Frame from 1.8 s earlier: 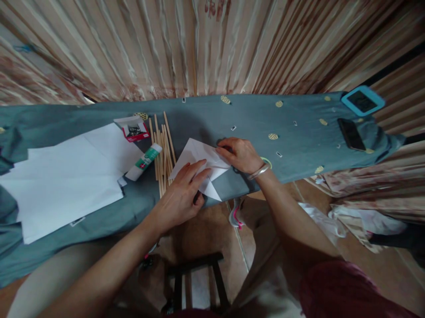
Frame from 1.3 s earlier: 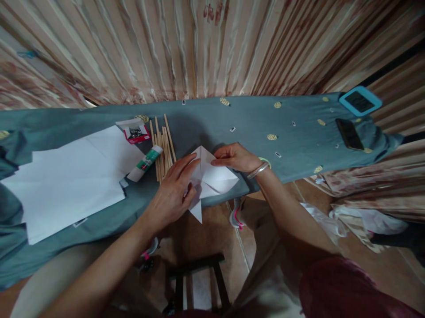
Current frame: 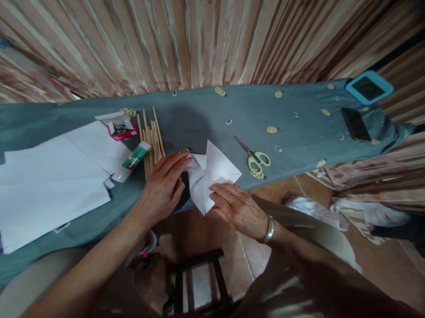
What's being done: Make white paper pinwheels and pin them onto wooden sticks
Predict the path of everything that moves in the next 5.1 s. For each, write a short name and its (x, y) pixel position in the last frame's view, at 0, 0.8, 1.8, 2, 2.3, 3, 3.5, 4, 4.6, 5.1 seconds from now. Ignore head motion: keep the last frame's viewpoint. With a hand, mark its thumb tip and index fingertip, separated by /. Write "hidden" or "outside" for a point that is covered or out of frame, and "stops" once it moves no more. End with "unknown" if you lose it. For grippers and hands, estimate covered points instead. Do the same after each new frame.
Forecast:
left hand: (181, 177)/(196, 160) (197, 190)/(209, 183) (197, 193)/(209, 179) (197, 194)/(210, 171) (195, 188)/(203, 169) (200, 194)/(212, 182) (201, 195)/(213, 181) (203, 195)/(214, 182) (203, 191)/(214, 178) (205, 191)/(211, 180)
right hand: (216, 205)/(209, 198) (217, 199)/(212, 202) (217, 190)/(214, 192) (216, 187)/(214, 183) (215, 185)/(215, 179) (215, 184)/(215, 180) (215, 183)/(215, 180) (215, 183)/(216, 182) (220, 176)/(219, 175) (218, 160)/(217, 149)

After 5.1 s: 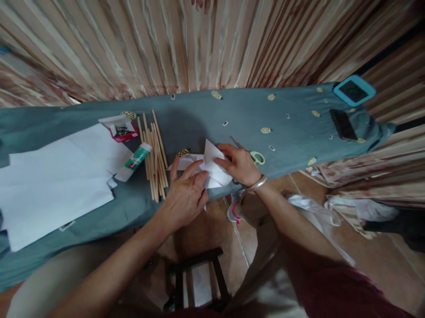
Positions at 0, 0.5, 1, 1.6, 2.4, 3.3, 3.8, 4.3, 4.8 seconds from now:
white paper pinwheel: (208, 170) (211, 160) (210, 163) (209, 165) (208, 162) (206, 161) (205, 158) stops
left hand: (203, 188)/(210, 178) (190, 174)/(199, 157) (190, 171)/(199, 151) (197, 177)/(207, 172) (197, 180)/(209, 174) (196, 186)/(210, 177) (196, 189)/(213, 169) (198, 188)/(214, 166) (202, 183)/(214, 166)
right hand: (215, 160)/(214, 150) (227, 146)/(229, 141) (234, 165)/(234, 168) (218, 196)/(212, 180) (219, 176)/(215, 179) (215, 167)/(215, 168) stops

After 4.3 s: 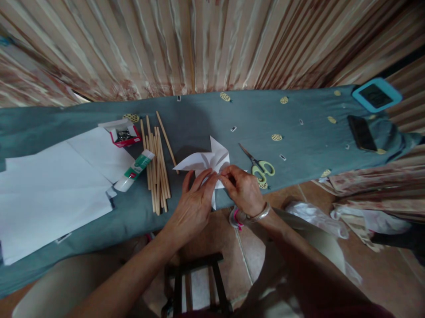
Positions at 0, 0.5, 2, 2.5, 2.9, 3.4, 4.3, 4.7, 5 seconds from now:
left hand: (203, 200)/(220, 177) (207, 194)/(220, 177) (164, 192)/(178, 170) (151, 204)/(163, 186) (138, 221)/(150, 202) (131, 229)/(143, 206) (138, 220)/(151, 194) (140, 218)/(154, 191) (146, 208)/(158, 184)
right hand: (221, 176)/(221, 178) (220, 176)/(221, 179) (220, 172)/(214, 169) (153, 157)/(148, 157) (126, 138)/(130, 138) (126, 137)/(131, 139) (129, 139)/(131, 139) (126, 136)/(129, 141) (114, 133)/(127, 139)

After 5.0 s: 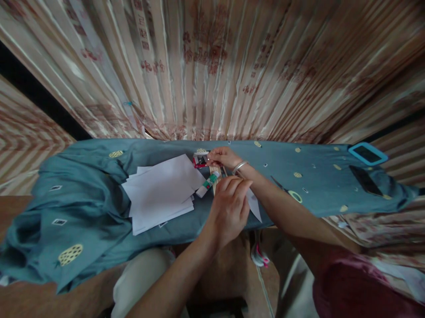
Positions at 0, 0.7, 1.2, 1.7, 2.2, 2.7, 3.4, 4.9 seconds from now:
white paper pinwheel: (254, 193) (254, 193) (258, 189) (251, 185) (249, 182) (258, 176) (266, 180) (274, 177)
small metal thumbtack: (209, 159) (282, 187) (277, 183) (272, 183) (269, 183) (293, 183) (290, 181) (297, 188)
left hand: (246, 197)/(255, 184) (254, 206)/(243, 191) (254, 195)/(246, 186) (257, 193)/(241, 177) (261, 185)/(252, 178) (266, 183)/(259, 179) (264, 183)/(264, 181) (283, 181)/(276, 177)
right hand: (204, 157)/(209, 161) (288, 185)/(284, 186) (278, 186)/(277, 186) (272, 185)/(271, 184) (269, 185)/(267, 184) (296, 185)/(292, 184) (291, 182)/(287, 182) (301, 191)/(297, 192)

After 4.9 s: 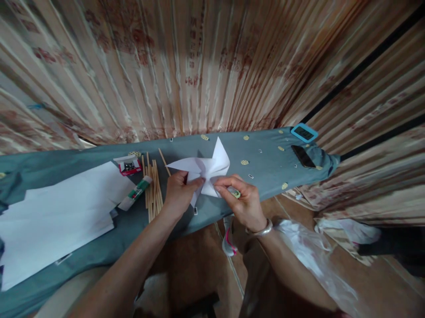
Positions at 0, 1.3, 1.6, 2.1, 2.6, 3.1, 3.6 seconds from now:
white paper pinwheel: (207, 175) (204, 178) (204, 179) (207, 182) (206, 183) (206, 184) (205, 189)
small metal thumbtack: (214, 185) (207, 185) (206, 185) (206, 187) (205, 188) (203, 187) (201, 191)
left hand: (205, 180)/(202, 175) (204, 185)/(204, 178) (203, 186)/(204, 179) (203, 188)/(202, 190) (201, 189)/(204, 185) (200, 188)/(204, 180) (199, 193)/(199, 187)
right hand: (218, 188)/(214, 189) (209, 187)/(207, 188) (210, 186)/(207, 188) (208, 188)/(208, 190) (204, 187)/(210, 188) (204, 187)/(221, 160) (201, 192)/(219, 163)

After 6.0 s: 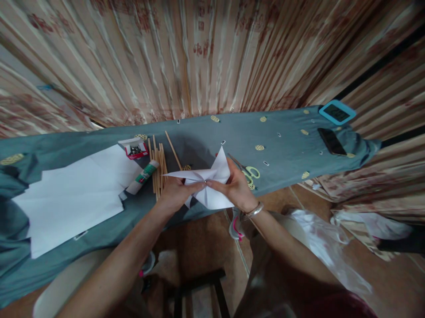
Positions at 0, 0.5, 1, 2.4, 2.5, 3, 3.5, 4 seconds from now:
right hand: (205, 181)/(213, 156) (204, 183)/(212, 158) (204, 181)/(212, 158) (203, 185)/(211, 157) (204, 182)/(210, 157) (207, 188)/(206, 179) stops

